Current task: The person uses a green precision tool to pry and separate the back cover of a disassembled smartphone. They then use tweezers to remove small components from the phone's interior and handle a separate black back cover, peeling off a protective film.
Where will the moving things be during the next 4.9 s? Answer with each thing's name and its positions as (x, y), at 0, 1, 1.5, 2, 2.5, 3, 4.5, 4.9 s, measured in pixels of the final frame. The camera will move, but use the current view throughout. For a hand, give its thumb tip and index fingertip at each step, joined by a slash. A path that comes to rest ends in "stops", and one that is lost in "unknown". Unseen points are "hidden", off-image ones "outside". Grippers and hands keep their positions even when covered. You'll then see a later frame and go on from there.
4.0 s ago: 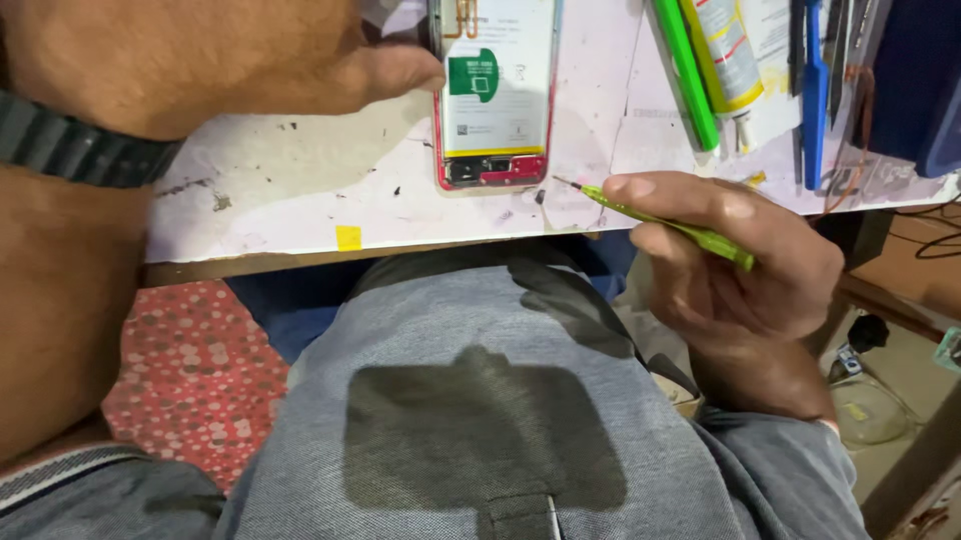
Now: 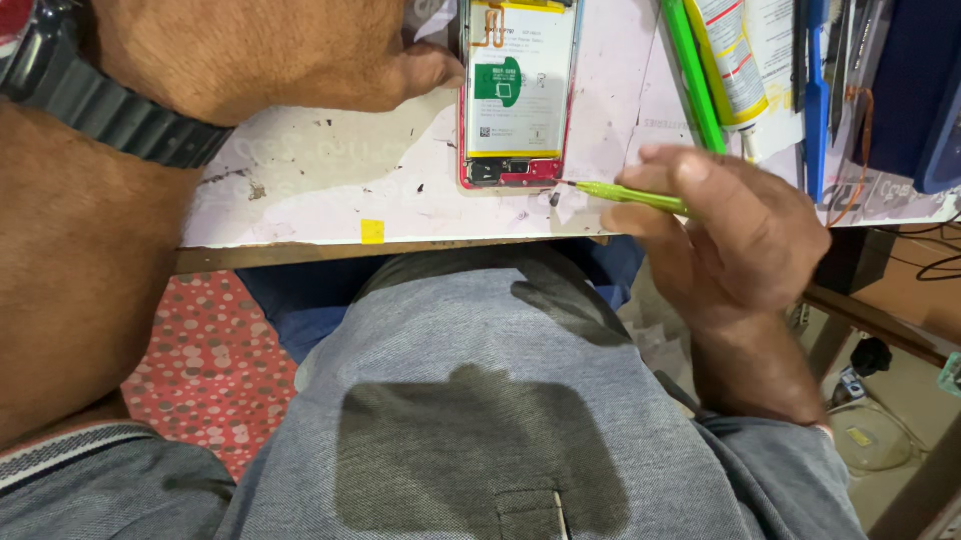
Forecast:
yellow-green precision screwdriver: (646, 198) (632, 197) (647, 184) (655, 186) (632, 22) outside (563, 3) (750, 20)
right hand: (618, 220)/(683, 159) (619, 208)/(656, 172) (652, 171)/(697, 117) (669, 187)/(737, 132) (654, 9)/outside (556, 1)/outside (595, 15)/outside (713, 117)/(763, 81)

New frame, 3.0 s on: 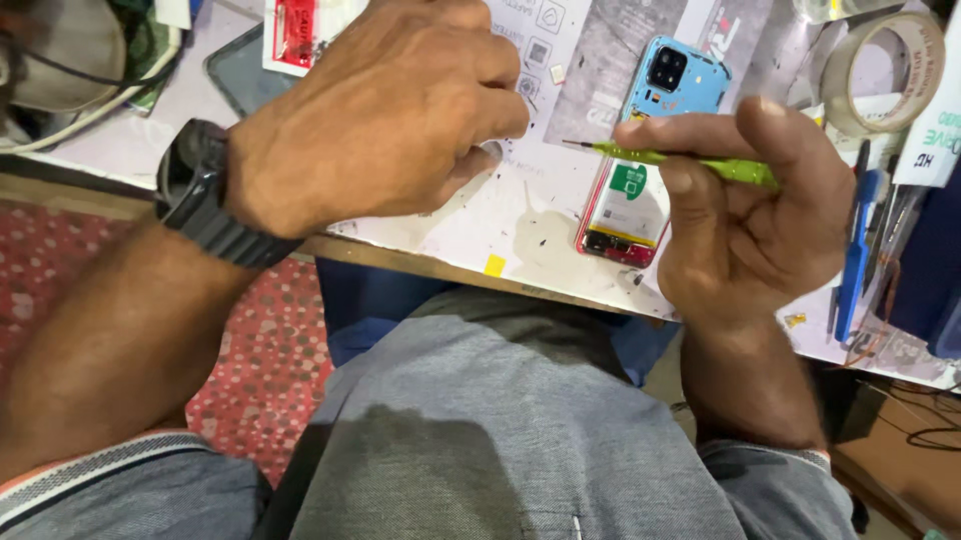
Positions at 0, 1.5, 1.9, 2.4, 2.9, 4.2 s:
yellow-green precision screwdriver: (679, 160) (671, 140) (837, 199) (747, 221) hidden hidden
left hand: (489, 157)/(488, 137) (382, 60)/(387, 35) (379, 74)/(362, 59) (469, 180)/(454, 170) (477, 188)/(471, 183) (515, 260)/(505, 225)
right hand: (682, 159)/(770, 96) (701, 167)/(774, 107) (782, 261)/(829, 251) (713, 247)/(718, 234) (691, 198)/(716, 175) (636, 65)/(657, 6)

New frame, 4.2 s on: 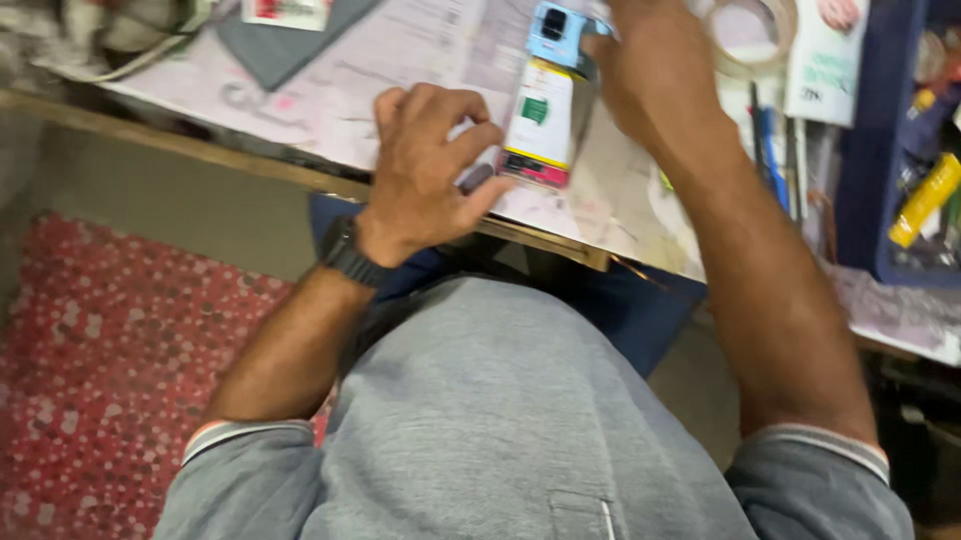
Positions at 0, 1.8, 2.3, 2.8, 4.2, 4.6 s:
opened blue and red smartphone with exposed battery: (553, 90) (567, 67) (588, 61) (590, 50) (620, 85) (649, 73)
left hand: (508, 187)/(495, 147) (534, 168)/(520, 146) (539, 107)/(519, 40) (567, 66)/(570, 59) (599, 126)/(590, 113) (610, 153)/(622, 84)

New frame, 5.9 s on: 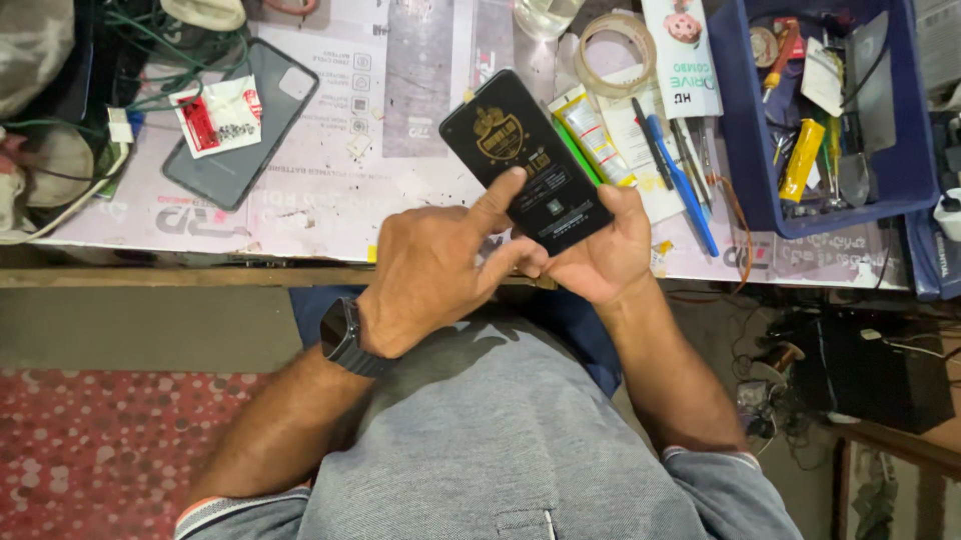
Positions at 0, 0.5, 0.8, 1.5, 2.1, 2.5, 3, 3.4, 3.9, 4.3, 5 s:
opened blue and red smartphone with exposed battery: (526, 162) (483, 171) (489, 206) (479, 222) (489, 226) (492, 199) (473, 162) (471, 160) (479, 184) (474, 175) (475, 167)
left hand: (529, 246)/(515, 168) (485, 178)/(477, 140) (478, 213)/(482, 169) (477, 209)/(487, 182) (471, 170)/(473, 176) (467, 138)/(464, 154) (432, 117)/(435, 141) (475, 187)/(474, 160) (479, 207)/(484, 175) (476, 196)/(475, 167) (466, 173)/(476, 150)
right hand: (610, 186)/(533, 163) (483, 253)/(511, 167) (513, 225)/(529, 154) (520, 146)/(510, 150) (511, 169)/(508, 172) (516, 159)/(511, 173) (519, 223)/(513, 225) (517, 233)/(511, 233) (530, 143)/(520, 132) (508, 208)/(494, 196) (507, 229)/(494, 186)

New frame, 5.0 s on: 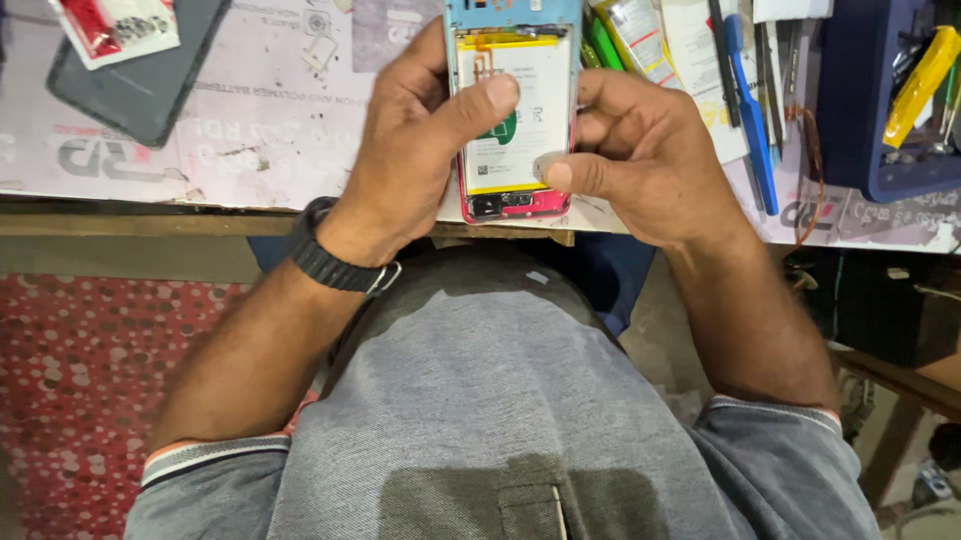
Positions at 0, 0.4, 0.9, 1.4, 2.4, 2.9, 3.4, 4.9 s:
opened blue and red smartphone with exposed battery: (514, 75) (516, 80) (509, 77) (526, 78) (530, 90) (563, 58) (533, 69) (496, 169)
left hand: (500, 85)/(516, 46) (467, 44)/(532, 15) (468, 41)/(520, 17) (531, 113)/(545, 27) (538, 133)/(566, 46) (539, 133)/(545, 70) (511, 153)/(514, 103) (506, 178)/(528, 141)
right hand: (551, 169)/(538, 104) (531, 171)/(564, 118) (530, 179)/(526, 156) (561, 153)/(610, 96) (530, 183)/(529, 134) (562, 152)/(555, 106) (549, 165)/(537, 125) (576, 100)/(576, 53)

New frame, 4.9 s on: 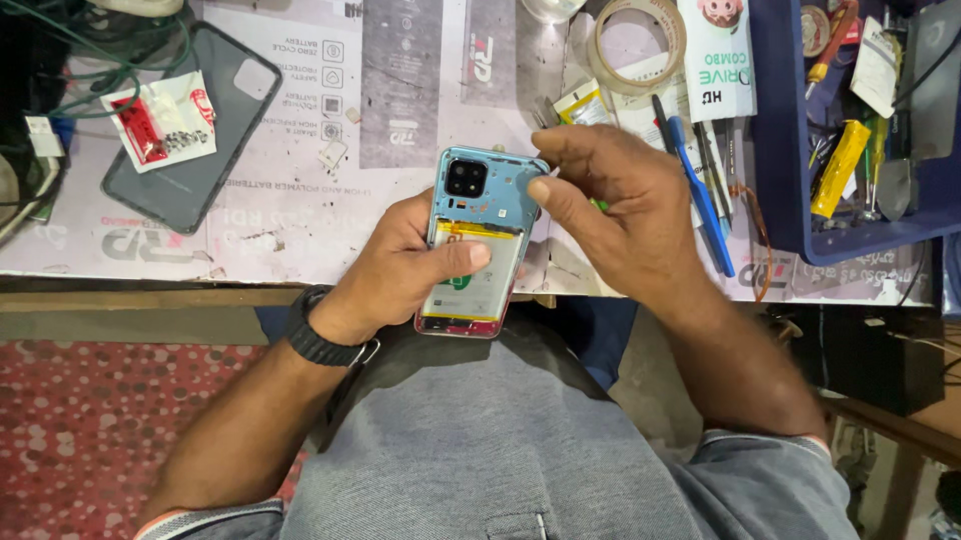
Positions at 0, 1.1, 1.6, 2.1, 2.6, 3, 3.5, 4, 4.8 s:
opened blue and red smartphone with exposed battery: (478, 243) (488, 245) (488, 242) (487, 237) (482, 236) (483, 233) (485, 233) (484, 217) (482, 209)
left hand: (485, 252)/(504, 218) (499, 244)/(515, 215) (499, 243)/(517, 218) (497, 242)/(517, 212) (492, 238)/(512, 206) (492, 233)/(512, 205) (497, 232)/(518, 202) (497, 219)/(517, 187) (494, 205)/(515, 170)
right hand: (539, 188)/(537, 151) (524, 155)/(518, 172) (526, 153)/(522, 172) (539, 148)/(517, 160) (544, 149)/(519, 153) (533, 149)/(513, 152) (539, 144)/(520, 148) (543, 127)/(524, 135) (539, 142)/(520, 135)

